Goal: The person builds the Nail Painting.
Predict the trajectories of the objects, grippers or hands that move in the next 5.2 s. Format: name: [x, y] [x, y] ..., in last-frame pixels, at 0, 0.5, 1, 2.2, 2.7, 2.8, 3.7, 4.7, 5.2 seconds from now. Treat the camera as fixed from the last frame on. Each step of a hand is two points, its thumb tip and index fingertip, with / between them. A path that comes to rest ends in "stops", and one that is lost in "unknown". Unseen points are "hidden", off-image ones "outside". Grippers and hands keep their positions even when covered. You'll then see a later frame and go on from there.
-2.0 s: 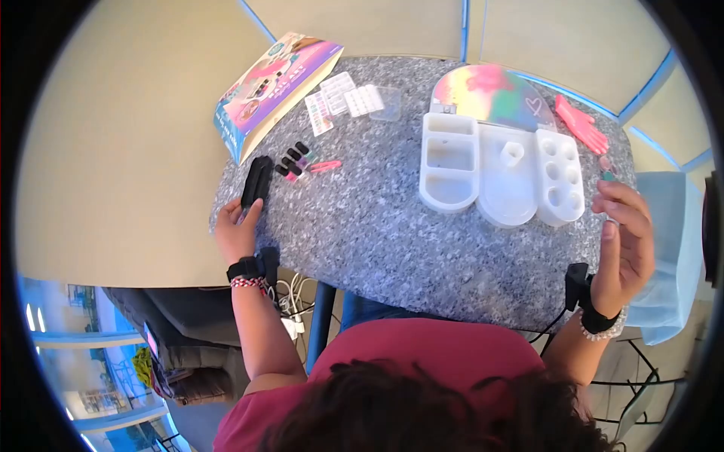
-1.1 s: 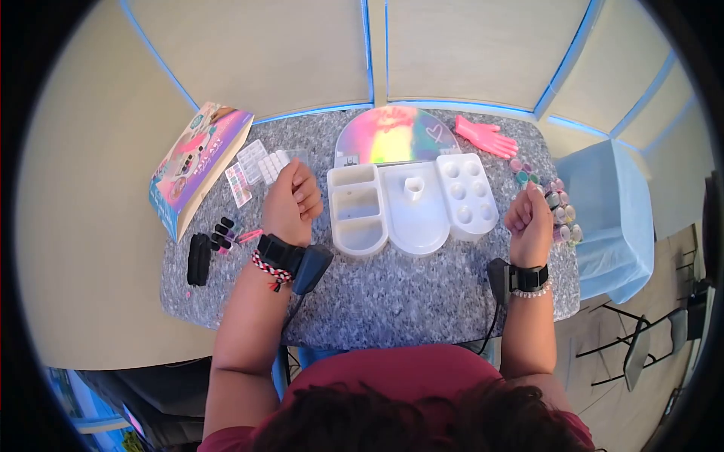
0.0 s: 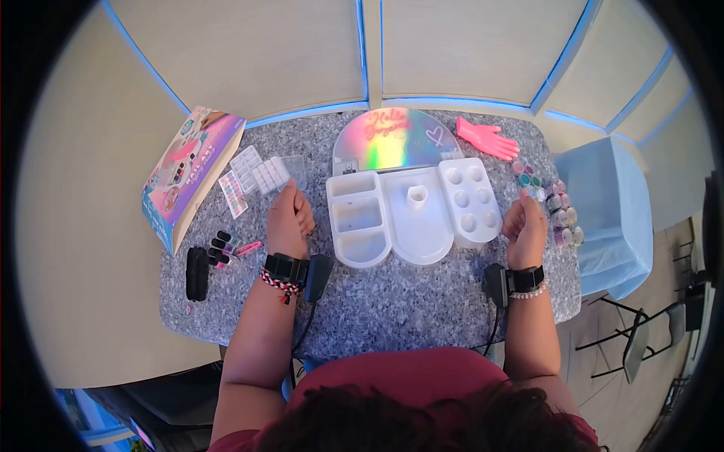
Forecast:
white nail station organizer with holographic lid: [412, 189] [412, 189] [408, 187] [411, 196] [411, 198] [411, 197] [410, 214] [412, 220] [414, 222]
pink glitter jar: [518, 167] hidden hidden hidden hidden hidden hidden [517, 158] [462, 189]
left hand: [288, 177]/[298, 200] [302, 175]/[309, 175] [314, 141]/[327, 149] [332, 167]/[329, 170] [338, 171]/[335, 175] [336, 173]/[330, 175] [348, 221]/[347, 199] [347, 233]/[348, 203] [347, 236]/[347, 201]
right hand: [525, 187]/[523, 216] [529, 168]/[518, 175] [487, 128]/[465, 139] [478, 155]/[483, 152] [476, 161]/[480, 158] [477, 159]/[480, 158] [475, 162]/[475, 156] [515, 160]/[515, 154] [465, 194]/[459, 183]

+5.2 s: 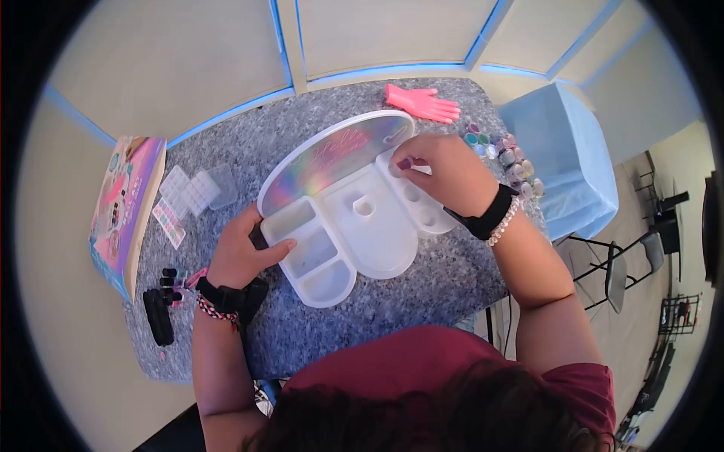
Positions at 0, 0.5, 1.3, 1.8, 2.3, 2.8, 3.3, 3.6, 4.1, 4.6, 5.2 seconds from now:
teal glitter jar: [472, 139] [472, 138] [473, 137] [430, 152] [422, 159] [456, 149] [451, 159] [451, 159] [451, 159] [418, 186] [418, 184]
purple glitter jar: [473, 129] [473, 129] [473, 129] [473, 129] [473, 129] [473, 128] [473, 127] [432, 161] [419, 154] stops
right hand: [408, 169]/[400, 159] [429, 152]/[421, 135] [470, 142]/[469, 128] [438, 159]/[435, 138] [427, 166]/[419, 149] [456, 154]/[458, 141] [471, 129]/[471, 119] [433, 165]/[433, 152] [451, 153]/[445, 140] [420, 192]/[409, 173] [475, 141]/[477, 134]

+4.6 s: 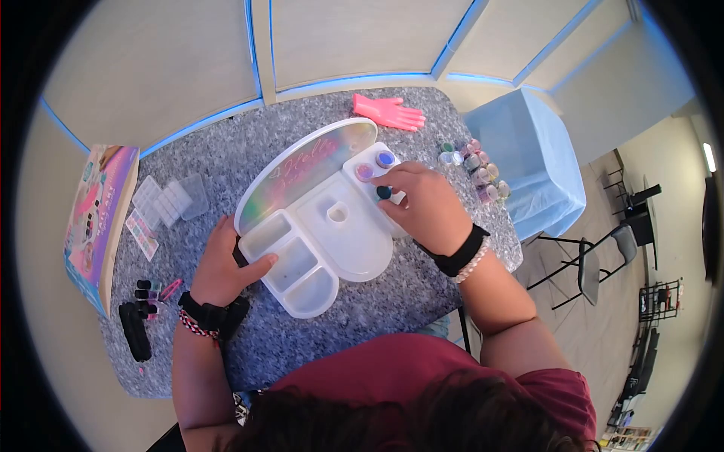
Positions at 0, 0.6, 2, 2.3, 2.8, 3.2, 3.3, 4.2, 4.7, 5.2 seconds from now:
white nail station organizer with holographic lid: [334, 216] [333, 217] [333, 217] [334, 216] [334, 216] [335, 215] [335, 215] [335, 215] [309, 217] [309, 217]
dark green glitter jar: [447, 148] [446, 148] hidden [402, 184] stops
silver glitter jar: [446, 157] [446, 157] [446, 157] [439, 168] [428, 184] [402, 214] [388, 226] stops
white glitter jar: [457, 159] [457, 159] [457, 159] [457, 159] [457, 159] [457, 159] [453, 164] [422, 200] [422, 202] [399, 241]
left hand: [271, 256]/[258, 215] [271, 255]/[258, 214] [271, 256]/[259, 216] [272, 255]/[260, 216] [272, 256]/[259, 216] [271, 255]/[258, 216] [270, 255]/[257, 216] [271, 254]/[258, 218] [242, 230]/[219, 187] [133, 311]/[129, 309]
right hand: [387, 197]/[376, 179] [440, 147]/[442, 140] [387, 199]/[378, 184] [422, 166]/[416, 149] [426, 191]/[425, 175] [409, 219]/[406, 202] [437, 179]/[430, 164] [425, 207]/[424, 191] [423, 209]/[423, 193] [404, 244]/[407, 226]

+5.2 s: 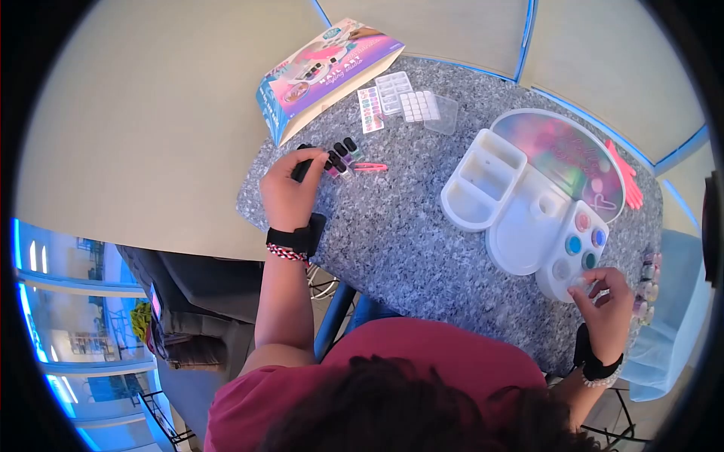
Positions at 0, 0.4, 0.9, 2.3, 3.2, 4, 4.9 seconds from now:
coral pink nail polish bottle: [330, 168] [330, 168] [329, 168] [475, 189] stops
pink nail polish bottle: [334, 156] [334, 156] [334, 156] [334, 156] [334, 136] [463, 187] [460, 181]
left hand: [324, 155]/[319, 151] [315, 157]/[311, 160] [325, 159]/[317, 154] [327, 151]/[318, 138] [319, 130]/[315, 122] [474, 191]/[481, 184] [335, 134]/[329, 135]
right hand: [576, 289]/[589, 277] [570, 291]/[584, 279] [570, 291]/[584, 277] [567, 288]/[582, 277] [628, 265]/[625, 258] [543, 296]/[563, 268] [545, 295]/[563, 265]

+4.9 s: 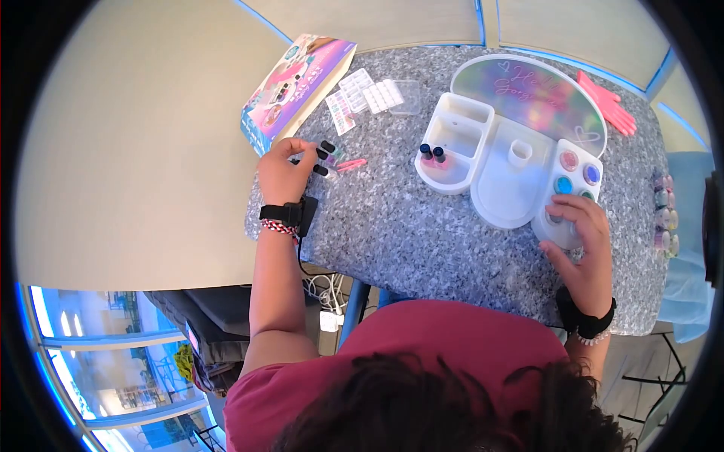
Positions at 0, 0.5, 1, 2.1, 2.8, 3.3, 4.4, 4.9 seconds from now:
purple nail polish bottle: [325, 157] [325, 157] [325, 158] [451, 159] stops
mint green nail polish bottle: [331, 149] [331, 149] [331, 149] [331, 149] [331, 149] [430, 171] [461, 164] [461, 164]
clear nail polish bottle: [325, 172] [325, 172] [325, 172] [325, 172] [325, 172] [325, 172] [325, 172] [359, 168]
left hand: [309, 143]/[305, 146] [309, 141]/[303, 149] [323, 144]/[304, 150] [459, 162]/[451, 155] [324, 144]/[315, 136] [414, 168]/[414, 152] [316, 154]/[314, 152] [355, 165]/[350, 156]

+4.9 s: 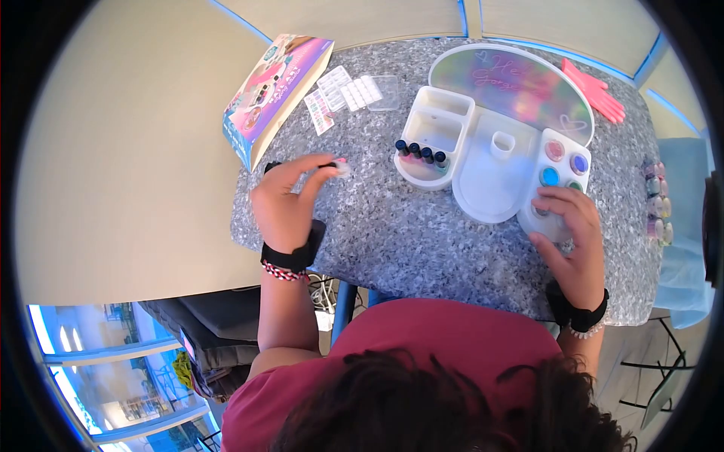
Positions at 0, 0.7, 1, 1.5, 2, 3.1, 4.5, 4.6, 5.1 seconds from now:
clear nail polish bottle: [336, 168] [413, 166] [427, 179] stops
pink tweezers: [339, 160] [339, 160] [339, 160] [410, 176] [444, 179] [497, 198] stops
jar of grey-green nail decorations: [670, 234] [670, 234] [670, 234] [670, 234] [670, 234] [667, 232] [577, 218] [575, 215] [570, 220]
jar of yellow nail decorations: [667, 209] [667, 209] [667, 209] [667, 209] [667, 209] [667, 209] [642, 231] [599, 247] [591, 237]
left hand: [331, 166]/[326, 157] [412, 170]/[411, 165] [343, 149]/[335, 138] [405, 178]/[407, 165] [437, 179]/[436, 169] [378, 77]/[384, 62] [577, 232]/[581, 201] [573, 234]/[577, 201] [569, 235]/[578, 213]

